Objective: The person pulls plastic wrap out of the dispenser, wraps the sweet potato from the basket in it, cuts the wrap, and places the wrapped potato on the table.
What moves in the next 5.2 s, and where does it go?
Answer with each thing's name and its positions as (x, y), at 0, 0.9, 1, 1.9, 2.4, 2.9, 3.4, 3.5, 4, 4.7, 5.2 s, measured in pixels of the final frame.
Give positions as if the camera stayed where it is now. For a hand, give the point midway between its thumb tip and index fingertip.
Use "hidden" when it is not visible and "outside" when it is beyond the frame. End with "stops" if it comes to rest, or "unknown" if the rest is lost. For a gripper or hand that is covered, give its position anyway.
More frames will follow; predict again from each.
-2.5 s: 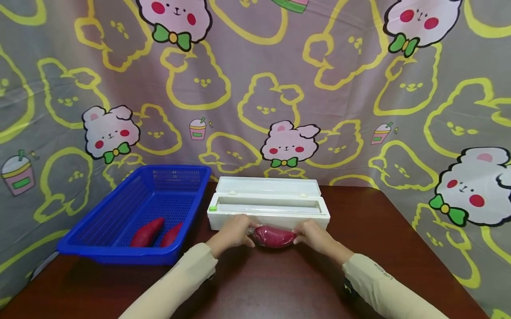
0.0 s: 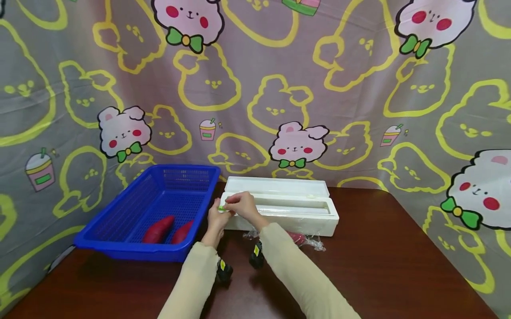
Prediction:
green slide cutter: (221, 210) (222, 209) (222, 209) (226, 208) (228, 208) (229, 208) (230, 208) (229, 208) (231, 208) (245, 208) (295, 210)
left hand: (225, 204) (229, 207) (230, 207) (232, 208) stops
right hand: (225, 205) (225, 209) (225, 210) (228, 208) (231, 209) (232, 209) (230, 209) (230, 209) (233, 209) (246, 211) (297, 212)

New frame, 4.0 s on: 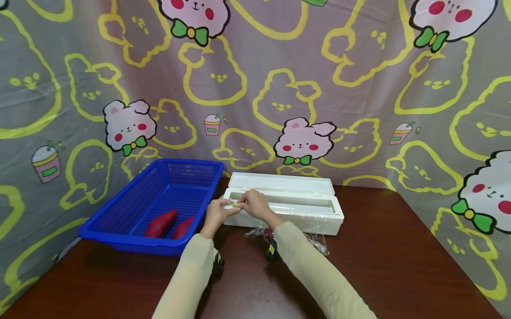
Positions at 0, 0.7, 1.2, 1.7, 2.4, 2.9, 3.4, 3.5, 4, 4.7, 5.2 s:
purple sweet potato in plastic wrap: (270, 234) (270, 234) (270, 234) (270, 234) (270, 234) (270, 234) (270, 234) (270, 234) (270, 234) (300, 239) (305, 249)
green slide cutter: (235, 205) (249, 205) (299, 208) (333, 211) (339, 213) stops
left hand: (237, 207) (237, 209) (237, 208) (237, 208) (241, 207) (238, 198) (234, 211) (238, 216) (245, 225) (254, 225) (257, 235)
right hand: (237, 206) (250, 208) (301, 211) (332, 213) (341, 214) (340, 213) (335, 228) (331, 232) (325, 233) (314, 239) (322, 247)

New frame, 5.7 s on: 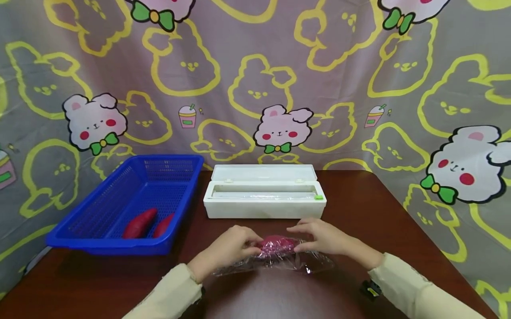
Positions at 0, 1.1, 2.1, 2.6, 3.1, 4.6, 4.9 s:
purple sweet potato in plastic wrap: (276, 246) (277, 258) (275, 265) (275, 260) (274, 250) (276, 238) (280, 234)
left hand: (261, 247) (261, 260) (256, 268) (253, 266) (259, 251) (265, 234) (263, 230)
right hand: (291, 240) (290, 258) (292, 264) (297, 262) (292, 252) (290, 240) (296, 238)

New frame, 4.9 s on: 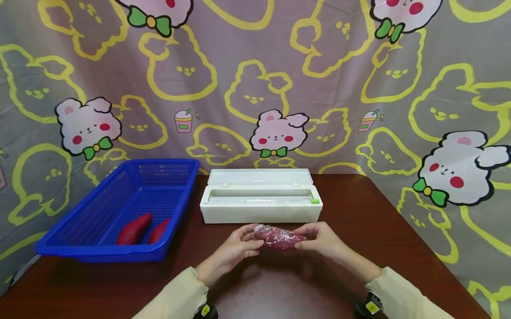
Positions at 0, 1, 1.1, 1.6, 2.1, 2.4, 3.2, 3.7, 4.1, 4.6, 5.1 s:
purple sweet potato in plastic wrap: (278, 237) (347, 199) (351, 202) (354, 209) (351, 211) (338, 209) stops
left hand: (261, 234) (265, 249) (265, 249) (265, 252) (265, 253) (261, 250) (218, 201) (215, 198) (217, 204) stops
right hand: (293, 241) (357, 206) (360, 208) (363, 215) (362, 216) (358, 212) (311, 197) (294, 196) (297, 199) (303, 197) (305, 194)

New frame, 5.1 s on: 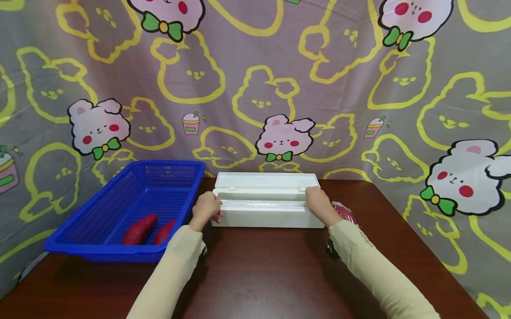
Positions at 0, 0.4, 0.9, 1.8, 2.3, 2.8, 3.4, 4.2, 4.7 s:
clear plastic wrap on the roll: (263, 202) (262, 201) (264, 200) (261, 200) (258, 200) (258, 200) (256, 200) (250, 200) (250, 199)
left hand: (220, 207) (220, 202) (221, 197) (222, 193) (224, 190) (221, 188) stops
right hand: (311, 199) (299, 200) (302, 202) (292, 201) (284, 199) (285, 196) (277, 197) (261, 199) (267, 193)

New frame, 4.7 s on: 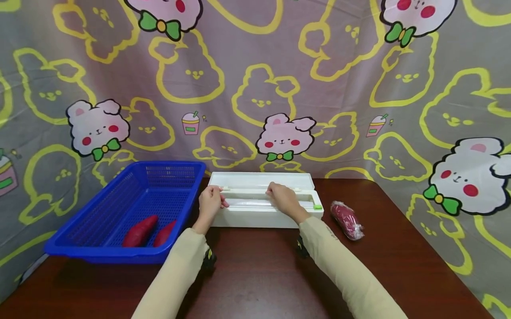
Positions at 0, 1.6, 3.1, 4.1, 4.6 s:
clear plastic wrap on the roll: (250, 199) (258, 191) (257, 199) (258, 195) (258, 193)

